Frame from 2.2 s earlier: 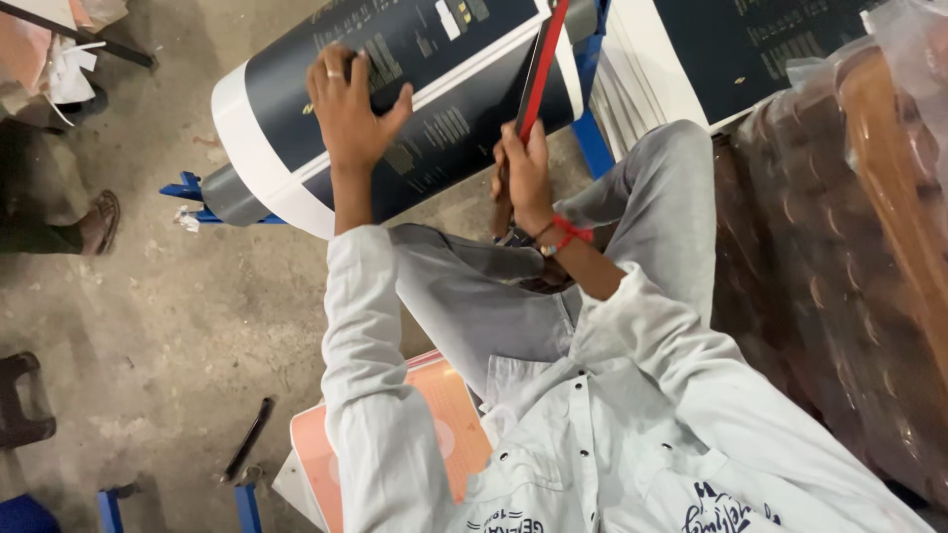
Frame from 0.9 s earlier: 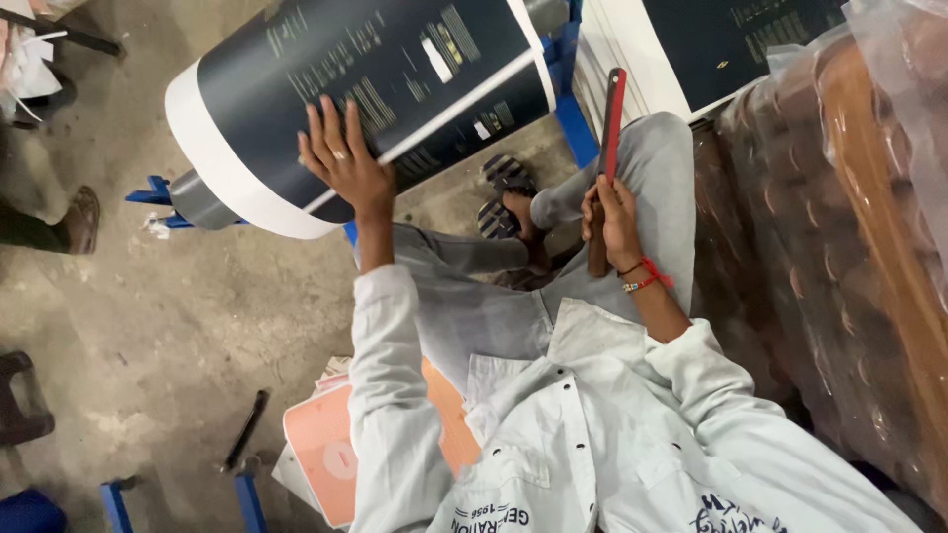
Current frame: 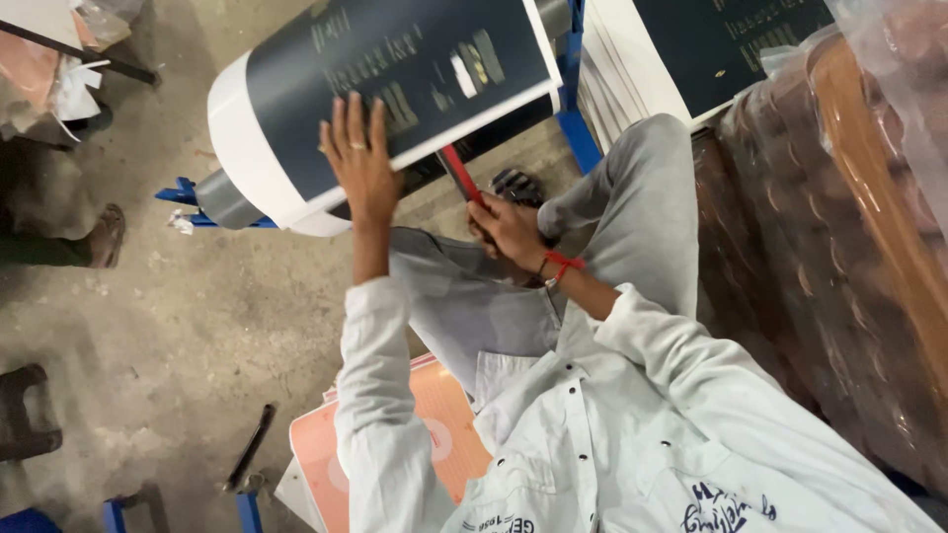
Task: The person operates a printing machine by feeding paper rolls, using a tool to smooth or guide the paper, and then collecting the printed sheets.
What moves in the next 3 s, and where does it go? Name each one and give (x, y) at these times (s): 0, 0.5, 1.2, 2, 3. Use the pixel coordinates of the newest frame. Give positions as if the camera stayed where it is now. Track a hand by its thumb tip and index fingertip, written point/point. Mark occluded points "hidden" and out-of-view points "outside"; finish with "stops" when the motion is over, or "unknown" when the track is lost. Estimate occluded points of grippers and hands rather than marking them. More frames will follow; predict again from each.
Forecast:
red-bladed knife with wooden handle: (468, 188) (549, 168) (566, 144) (510, 135) (571, 102)
bunch of dark printed sheets: (385, 86) (320, 67) (356, 106) (297, 54) (358, 81)
roll of printed paper on gray core: (393, 126) (391, 123) (380, 137) (381, 106) (394, 122)
left hand: (381, 149)/(374, 95) (332, 78)/(321, 32) (370, 158)/(358, 117) (325, 52)/(306, 11) (356, 125)/(337, 75)
right hand: (471, 206)/(473, 221) (549, 185)/(542, 203) (563, 159)/(557, 175) (515, 159)/(518, 177) (564, 107)/(558, 128)

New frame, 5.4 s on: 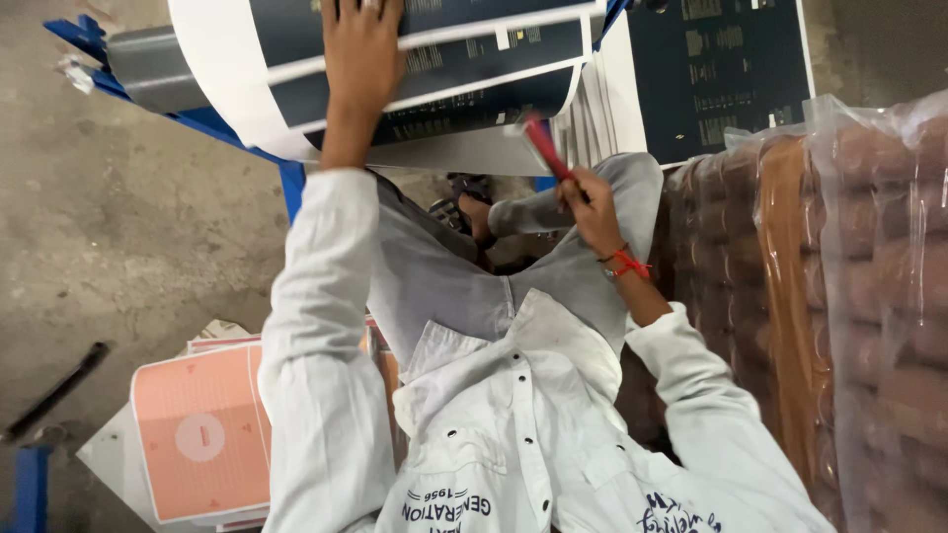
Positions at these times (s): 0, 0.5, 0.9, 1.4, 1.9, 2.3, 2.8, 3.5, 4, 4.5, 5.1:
red-bladed knife with wooden handle: (557, 166) (527, 141) (566, 99) (629, 177) (630, 169) (626, 170) (621, 172) (618, 163) stops
bunch of dark printed sheets: (400, 30) (418, 15) outside outside outside outside outside outside outside outside outside
roll of printed paper on gray core: (400, 74) (430, 52) (427, 12) (427, 20) (423, 40) (415, 32) (396, 17) (418, 17) (418, 24) stops
left hand: (399, 54)/outside (431, 102)/(401, 19) outside outside (366, 80)/(366, 40) (357, 97)/(358, 45) outside outside (358, 0)/outside (362, 13)/outside (363, 13)/outside
right hand: (562, 183)/(558, 189) (555, 96)/(543, 101) (575, 106)/(557, 135) (643, 166)/(624, 187) (638, 163)/(619, 186) (625, 157)/(614, 178) (628, 160)/(610, 178) (624, 151)/(606, 179) stops

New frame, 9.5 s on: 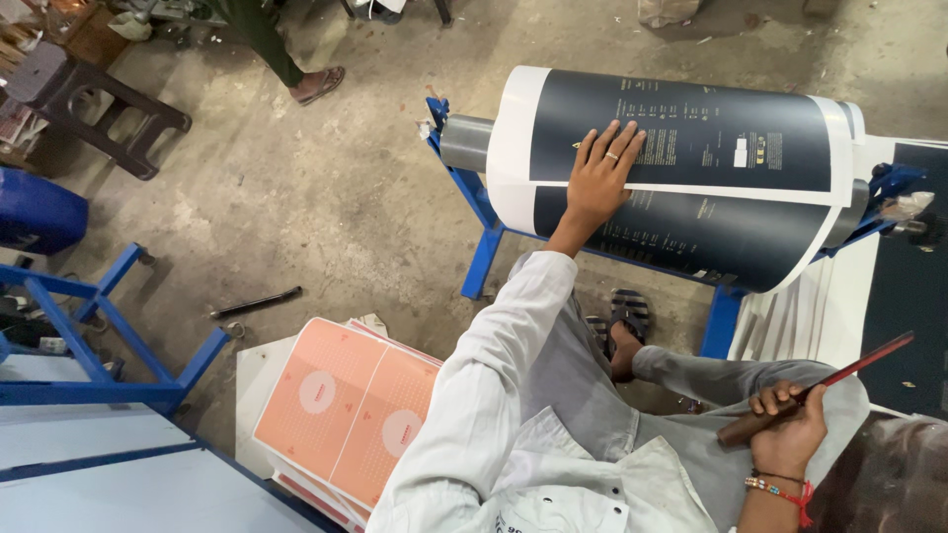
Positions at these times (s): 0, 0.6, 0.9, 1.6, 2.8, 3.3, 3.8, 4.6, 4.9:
red-bladed knife with wooden handle: (816, 388) (818, 387) (820, 388) (817, 395) (689, 301) (779, 365) (826, 422) (786, 360) (777, 278)
bunch of dark printed sheets: (674, 133) (675, 133) (676, 133) (661, 145) (655, 158) (656, 107) (648, 137) (668, 118) (666, 133)
roll of printed paper on gray core: (667, 198) (667, 198) (667, 198) (667, 198) (656, 206) (656, 177) (649, 183) (654, 184) (658, 192)
left hand: (630, 175)/(642, 131) (632, 178)/(643, 132) (634, 177)/(643, 133) (620, 179)/(641, 142) (640, 220)/(646, 162) (637, 119)/(656, 81) (618, 169)/(631, 135) (625, 147)/(650, 103) (621, 170)/(653, 119)
right hand: (829, 384)/(796, 398) (831, 384)/(798, 398) (832, 384)/(797, 397) (829, 382)/(802, 391) (686, 301)/(671, 305) (770, 374)/(755, 373) (827, 421)/(807, 417) (783, 357)/(764, 354) (758, 270)/(739, 271)

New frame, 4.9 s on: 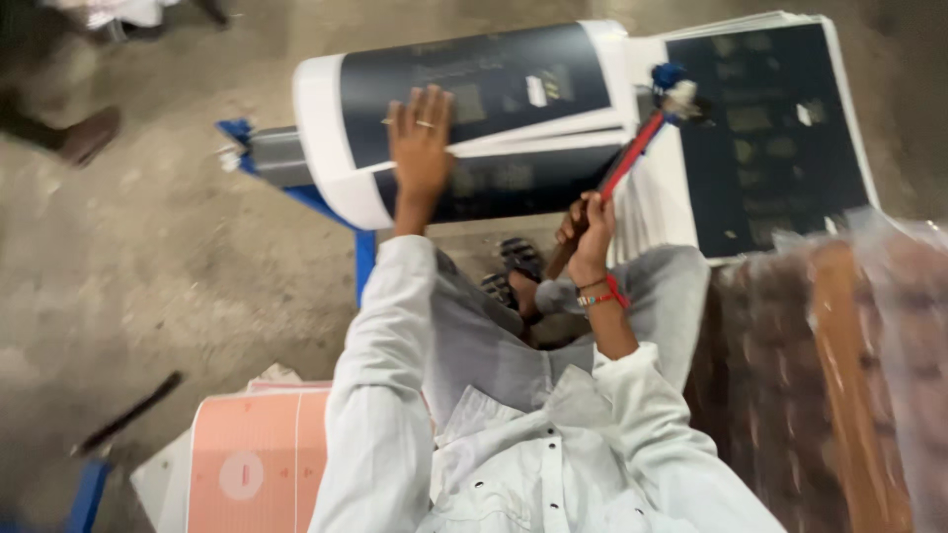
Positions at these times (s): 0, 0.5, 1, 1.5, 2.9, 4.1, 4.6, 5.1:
red-bladed knife with wooden handle: (604, 192) (532, 249) (652, 280) (667, 284) (666, 282) (644, 259) (610, 203) (605, 216)
bunch of dark printed sheets: (467, 92) (475, 115) (466, 63) (469, 70) (471, 74) (465, 111) (462, 73) (458, 111)
left hand: (442, 140)/(448, 82) (464, 180)/(452, 130) (441, 101)/(439, 50) (441, 112)/(439, 64) (440, 123)/(437, 72) (437, 153)/(444, 104) (437, 100)/(444, 51) (426, 162)/(438, 122)
right hand: (589, 191)/(575, 198) (530, 246)/(524, 255) (649, 273)/(641, 281) (670, 278)/(660, 290) (669, 277)/(657, 282) (636, 251)/(623, 256) (601, 202)/(587, 208) (596, 214)/(583, 220)

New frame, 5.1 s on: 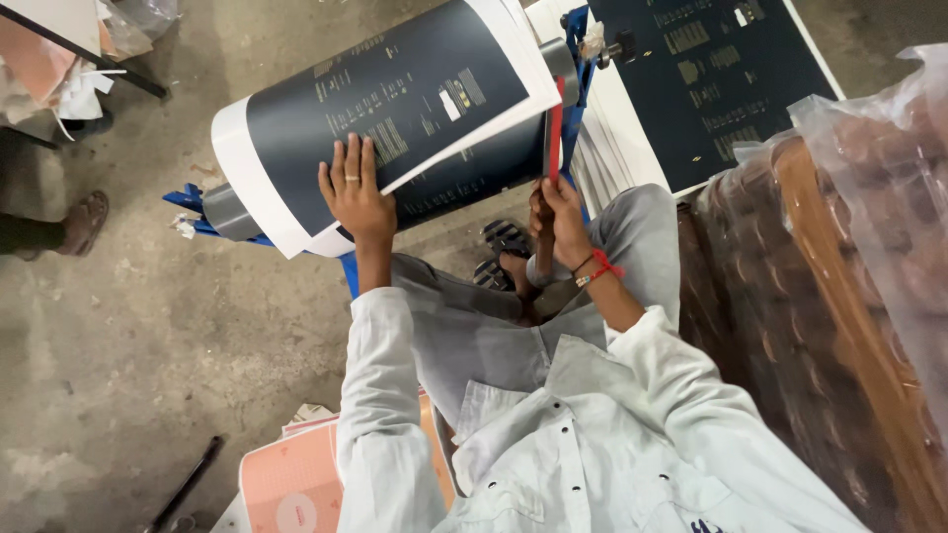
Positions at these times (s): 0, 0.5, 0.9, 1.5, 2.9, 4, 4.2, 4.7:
red-bladed knife with wooden handle: (551, 178) (548, 127) (474, 216) (576, 259) (559, 330) stops
bunch of dark printed sheets: (382, 116) (385, 81) (396, 101) (403, 95) (463, 164) stops
roll of printed paper on gray core: (403, 160) (407, 149) (413, 153) (433, 158) hidden hidden hidden hidden
left hand: (368, 174)/(365, 132) (370, 118)/(363, 67) (382, 165)/(380, 117) (396, 168)/(383, 117) (526, 309)/(509, 259) (380, 287)/(333, 293) stops
right hand: (545, 177)/(536, 186) (542, 123)/(532, 135) (466, 210)/(468, 220) (590, 275)/(587, 278) (579, 221)/(554, 215) (580, 232)/(561, 224) stops

